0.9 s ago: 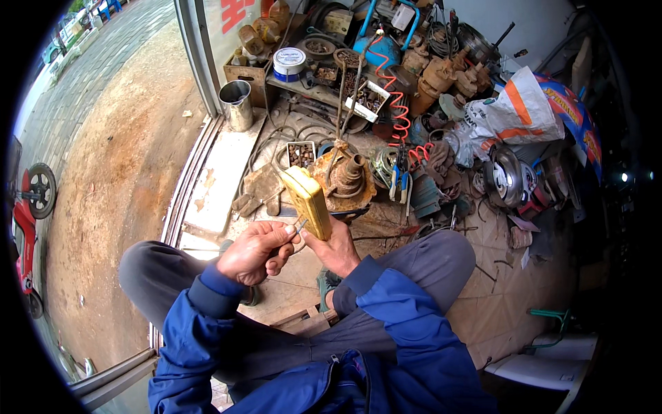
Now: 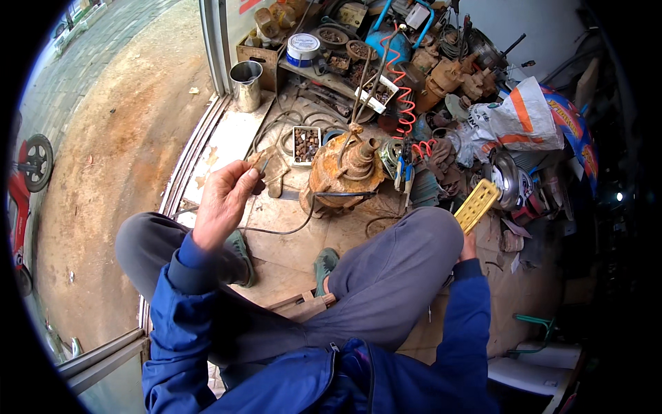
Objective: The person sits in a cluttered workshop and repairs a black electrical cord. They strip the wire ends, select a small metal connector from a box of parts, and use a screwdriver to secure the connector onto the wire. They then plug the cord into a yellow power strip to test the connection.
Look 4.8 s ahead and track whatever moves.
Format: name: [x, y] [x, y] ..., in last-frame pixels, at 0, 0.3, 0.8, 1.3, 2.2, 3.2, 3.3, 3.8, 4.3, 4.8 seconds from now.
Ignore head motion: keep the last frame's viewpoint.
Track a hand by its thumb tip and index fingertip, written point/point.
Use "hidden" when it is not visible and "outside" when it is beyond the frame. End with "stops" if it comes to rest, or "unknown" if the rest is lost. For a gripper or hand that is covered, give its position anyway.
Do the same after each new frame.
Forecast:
yellow power strip: [475, 207] hidden hidden hidden hidden hidden hidden hidden hidden [380, 285]
black electrical cord: [290, 231] [292, 230] [297, 230] [306, 238] [413, 183] [367, 92] [377, 99] [393, 162] [397, 188] [385, 130]
left hand: [258, 170]/[264, 179] [256, 179]/[260, 183] [263, 190]/[272, 189] [299, 158]/[310, 156] [327, 263]/[324, 240] [270, 112]/[270, 114] [298, 113]/[295, 112] [353, 145]/[356, 140] [349, 144]/[361, 132] [301, 145]/[297, 145]
right hand: [454, 227]/[451, 219] [390, 280]/[389, 278] [383, 290]/[382, 288] [493, 214]/[496, 202] [510, 142]/[496, 126] [497, 146]/[488, 150] [501, 149]/[493, 154] [411, 145]/[412, 144] [377, 150]/[378, 149] [481, 168]/[480, 171]

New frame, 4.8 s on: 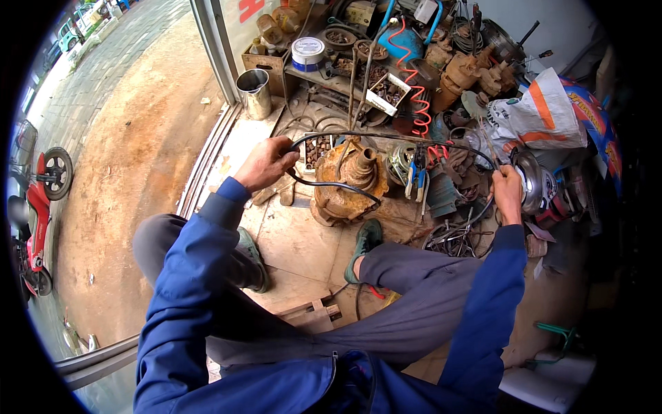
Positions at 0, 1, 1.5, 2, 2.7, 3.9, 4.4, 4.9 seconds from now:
black electrical cord: [388, 136] [445, 174] [356, 242] [355, 194] [364, 129] [377, 135] [388, 158] [388, 198]
left hand: [298, 156]/[296, 156] [364, 182]/[373, 171] [359, 148]/[366, 158] [371, 147]/[365, 153] [358, 162]/[358, 161] [348, 179]/[348, 185] [333, 167]/[331, 166] [353, 226]/[345, 224]
right hand: [497, 172]/[496, 175] [549, 245]/[555, 239] [483, 224]/[484, 206] [327, 240]/[339, 211] [399, 128]/[405, 126] [412, 140]/[411, 143] [433, 188]/[435, 192] [373, 229]/[372, 236]

